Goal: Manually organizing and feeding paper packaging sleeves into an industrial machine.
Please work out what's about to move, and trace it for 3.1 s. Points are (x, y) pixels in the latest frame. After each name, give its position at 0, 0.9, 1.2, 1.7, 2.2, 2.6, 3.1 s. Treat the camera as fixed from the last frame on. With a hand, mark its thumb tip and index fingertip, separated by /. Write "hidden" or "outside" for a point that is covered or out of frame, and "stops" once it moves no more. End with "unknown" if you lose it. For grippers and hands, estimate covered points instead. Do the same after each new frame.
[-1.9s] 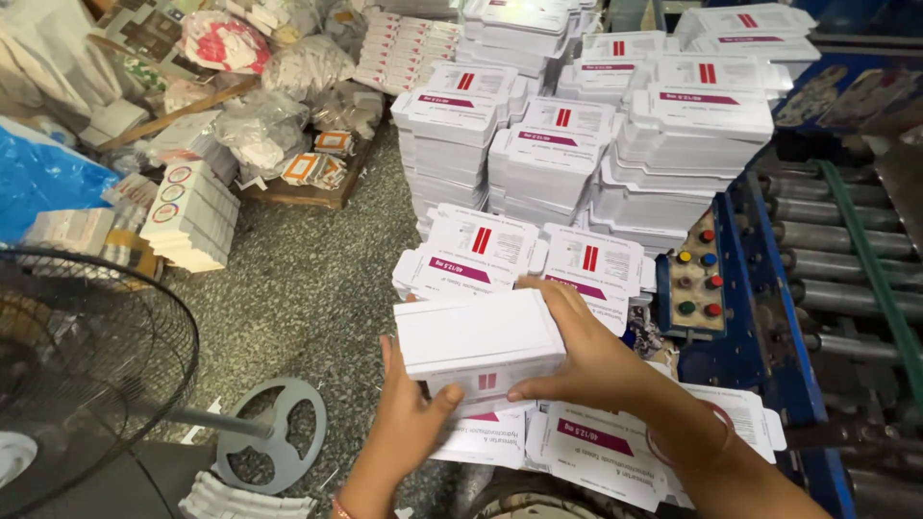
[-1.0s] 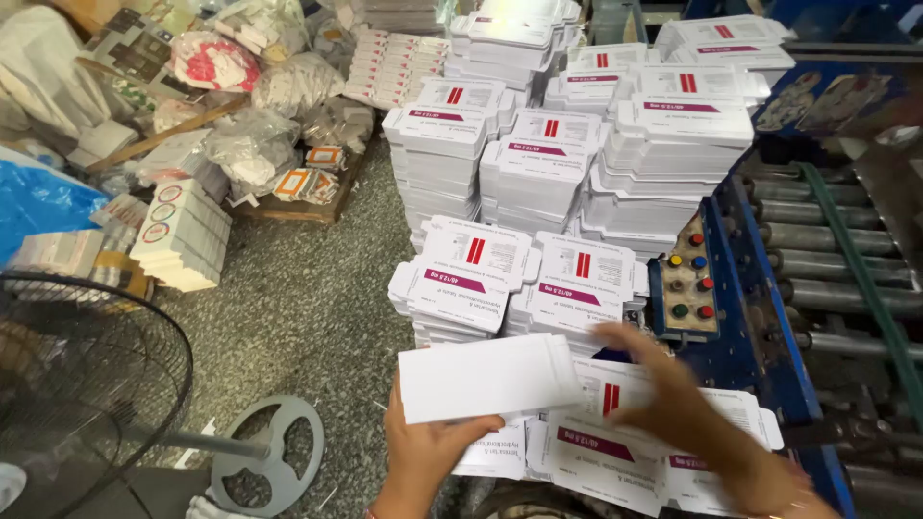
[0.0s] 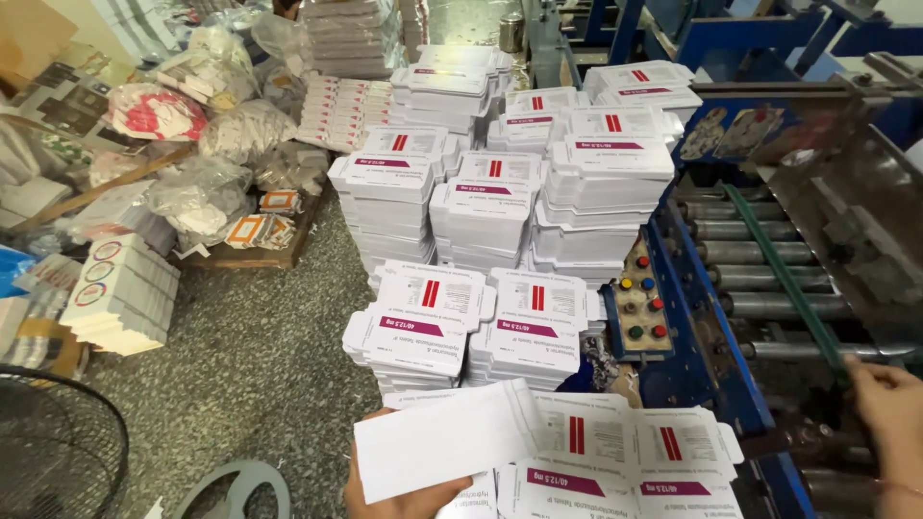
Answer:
left hand: (470, 474)/(419, 410) (480, 465)/(419, 408) (473, 465)/(412, 404) (471, 472)/(461, 441) (467, 471)/(449, 428) (467, 473)/(447, 423) (461, 466)/(414, 405)
right hand: (848, 361)/(853, 376) (837, 369)/(846, 386) (830, 367)/(846, 385) (832, 372)/(848, 386) stops

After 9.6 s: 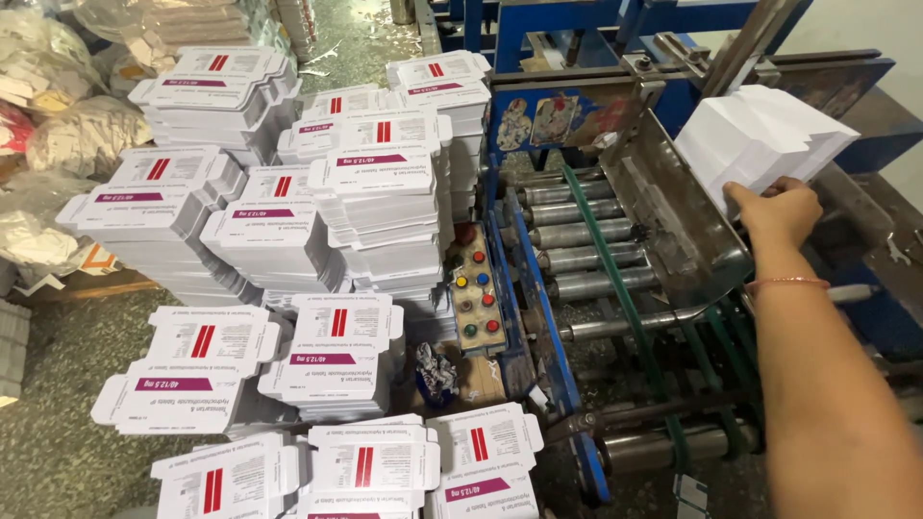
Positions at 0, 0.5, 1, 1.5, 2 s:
bundle of white printed carton sleeves: (363, 473) (382, 488) (410, 489) (440, 473) (405, 480)
right hand: (733, 186)/(763, 195) (515, 354)/(517, 337) (391, 449)/(404, 412) (419, 489)/(409, 417) outside/(368, 436)

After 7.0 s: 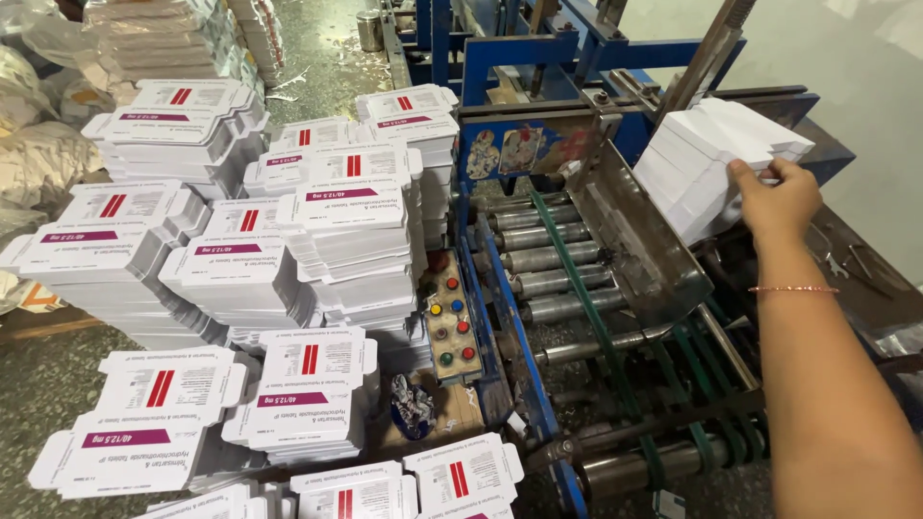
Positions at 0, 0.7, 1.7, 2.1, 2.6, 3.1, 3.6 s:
bundle of white printed carton sleeves: (209, 506) (209, 506) outside outside outside outside outside
right hand: (733, 169)/(765, 172) (736, 178)/(783, 168) (310, 497)/(332, 478) (292, 518)/(299, 501) outside/(287, 483) outside/(233, 468) outside/(218, 513)

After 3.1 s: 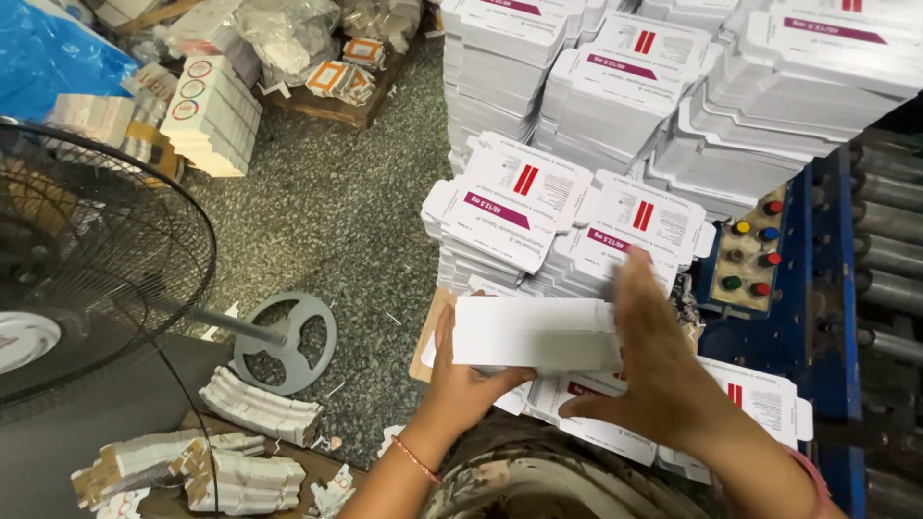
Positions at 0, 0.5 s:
bundle of white printed carton sleeves: (534, 334) (568, 330)
left hand: (531, 377)/(500, 309) (589, 405)/(539, 270)
right hand: (568, 414)/(623, 268) (592, 372)/(590, 300)

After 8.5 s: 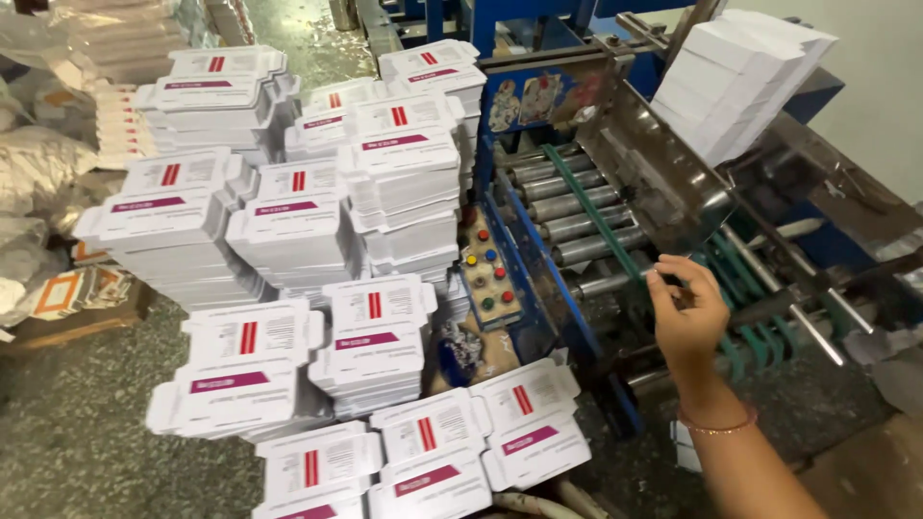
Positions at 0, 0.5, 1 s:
right hand: (652, 275)/(658, 267) (652, 316)/(657, 309) (640, 300)/(650, 303)

